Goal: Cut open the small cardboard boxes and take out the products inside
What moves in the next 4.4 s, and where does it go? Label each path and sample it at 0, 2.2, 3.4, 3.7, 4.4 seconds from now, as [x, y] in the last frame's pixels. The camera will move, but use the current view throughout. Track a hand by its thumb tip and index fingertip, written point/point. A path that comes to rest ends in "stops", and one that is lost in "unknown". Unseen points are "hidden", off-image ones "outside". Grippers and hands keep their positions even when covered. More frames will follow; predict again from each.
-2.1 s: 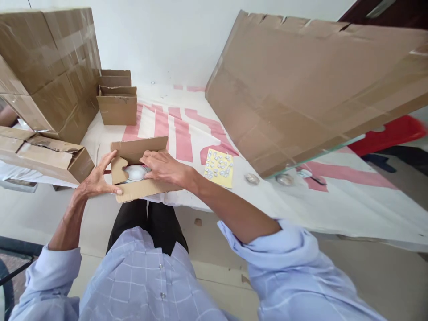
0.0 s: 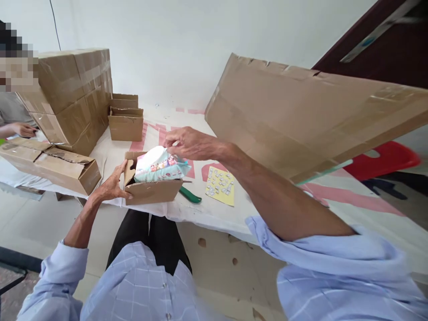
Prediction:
small brown cardboard box: [152, 185] [148, 176] [137, 158] [128, 154] hidden
pale wet wipes pack with white lid: [159, 166] [146, 122] [131, 133] [131, 133] hidden
green utility knife: [190, 194] [190, 194] [190, 194] [190, 194] [187, 183]
left hand: [131, 196]/[127, 159] [120, 107]/[133, 124] [115, 125]/[112, 121] [135, 168]/[132, 174] unknown
right hand: [170, 150]/[171, 154] [162, 114]/[151, 115] [146, 156]/[150, 154] [144, 148]/[144, 141] [184, 191]/[181, 187]

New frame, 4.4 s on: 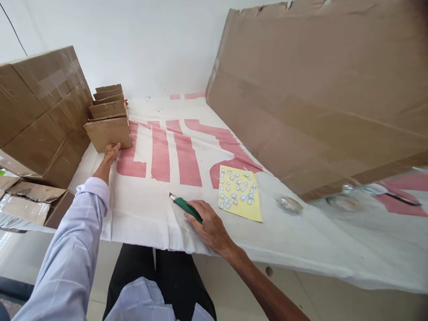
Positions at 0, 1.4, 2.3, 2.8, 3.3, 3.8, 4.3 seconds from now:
small brown cardboard box: [39, 203] [136, 215] [136, 223] [135, 218] [130, 224] [129, 224] [123, 228]
green utility knife: [187, 208] [184, 206] [156, 211] [167, 202] [191, 208] hidden hidden
right hand: [187, 212]/[182, 205] [189, 213]/[185, 205] [158, 213]/[160, 217] [160, 203]/[177, 204] [189, 208]/[192, 207] [158, 202]/[154, 199] [137, 210]/[135, 216]

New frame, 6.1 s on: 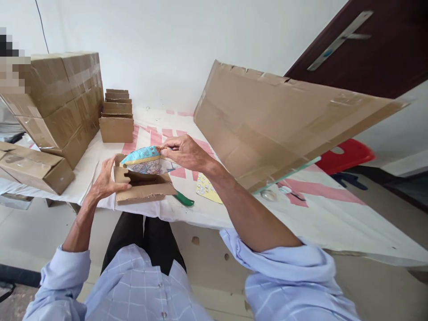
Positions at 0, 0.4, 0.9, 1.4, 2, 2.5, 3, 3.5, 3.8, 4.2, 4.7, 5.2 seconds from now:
small brown cardboard box: [144, 185] [153, 186] [153, 186] [153, 186] [153, 186] [153, 186] [153, 186] [147, 175] [145, 175] [139, 173] [153, 172] [153, 172]
blue and white printed snack bag: [147, 160] [148, 168] [151, 139] [141, 150] [139, 149] [148, 117] [159, 120] [131, 134] [118, 142] stops
left hand: [130, 186]/[118, 155] [135, 166]/[130, 159] [132, 145]/[127, 145] [129, 150]/[124, 153] [130, 147]/[122, 151] [126, 125]/[117, 125] [133, 135]/[129, 120] [116, 132]/[122, 131] [107, 137]/[115, 132] [118, 170]/[119, 172] [153, 203]/[155, 192] [144, 194]/[128, 162]
right hand: [162, 153]/[168, 160] [157, 154]/[162, 163] [163, 140]/[160, 143] [151, 146]/[152, 152] [148, 143]/[152, 150] [164, 127]/[162, 124] [160, 138]/[164, 124] [159, 167]/[159, 157] [159, 168]/[157, 166] [157, 159]/[159, 163] [169, 163]/[173, 168] [167, 163]/[169, 170]

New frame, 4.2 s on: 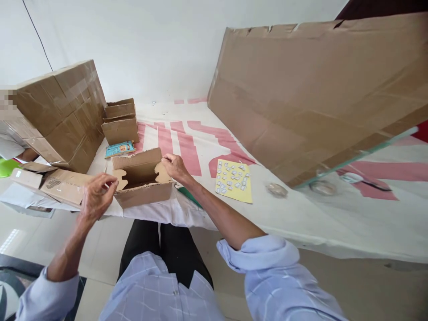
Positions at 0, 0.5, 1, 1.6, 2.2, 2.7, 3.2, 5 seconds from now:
small brown cardboard box: [142, 180] [157, 177] [155, 178] [140, 174] [140, 176] [135, 179] [135, 166] [117, 132]
left hand: [117, 181]/[119, 183] [155, 215]/[155, 203] [150, 201]/[130, 169] [114, 174]/[130, 175] [124, 178]/[120, 175] [134, 205]/[129, 208] [142, 180]/[142, 189] [134, 139]/[131, 142]
right hand: [163, 161]/[165, 164] [177, 163]/[183, 168] [173, 164]/[178, 171] [166, 150]/[162, 166] [167, 177]/[161, 161] [163, 185]/[156, 165] [162, 183]/[157, 164] [156, 191]/[151, 182]

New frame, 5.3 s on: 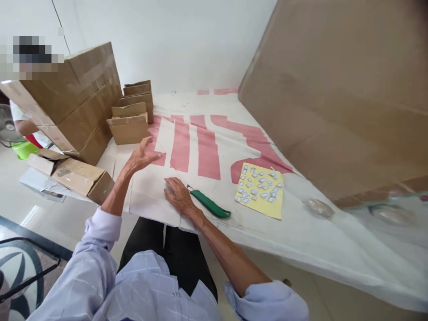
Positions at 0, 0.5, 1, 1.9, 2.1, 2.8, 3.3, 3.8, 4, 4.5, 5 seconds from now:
small brown cardboard box: [84, 179] [87, 180] [139, 193] [140, 198] [139, 199] [140, 197] [143, 199] [143, 193] [140, 194] [143, 201] [147, 201]
green utility knife: [209, 203] [195, 193] [197, 194] [138, 193] [137, 192] [164, 185] [196, 193] [195, 200] [195, 203] [194, 217] [194, 217]
left hand: [157, 151]/[152, 142] [83, 193]/[96, 167] [150, 198]/[144, 167] [125, 195]/[115, 186] [125, 196]/[114, 187] [128, 204]/[117, 185] [129, 209]/[125, 179] [130, 210]/[123, 173] [123, 204]/[123, 174] [120, 214]/[126, 178] [129, 217]/[126, 177]
right hand: [166, 190]/[161, 181] [193, 192]/[192, 187] [200, 197]/[199, 196] [147, 186]/[148, 193] [146, 187]/[149, 194] [168, 182]/[177, 185] [192, 192]/[192, 190] [166, 184]/[163, 176] [156, 200]/[157, 193] [164, 229]/[163, 230] [155, 202]/[152, 195]

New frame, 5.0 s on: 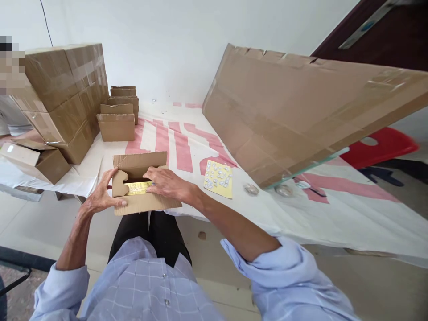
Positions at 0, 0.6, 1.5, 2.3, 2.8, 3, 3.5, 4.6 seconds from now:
yellow cream puff snack box: [138, 187] [138, 182] [144, 169] [150, 161] [148, 161] [146, 154] [148, 129] [150, 124]
left hand: [126, 202]/[120, 167] [129, 201]/[122, 168] [128, 188]/[122, 160] [128, 178]/[120, 150] [132, 167]/[125, 150] [132, 158]/[126, 142] [136, 133]/[130, 124] [135, 130]/[130, 118]
right hand: [147, 189]/[144, 184] [146, 179]/[146, 179] [154, 168]/[145, 158] [160, 151]/[159, 144] [161, 147]/[162, 142] [167, 140]/[163, 131] [166, 125]/[156, 122] [165, 125]/[161, 119]

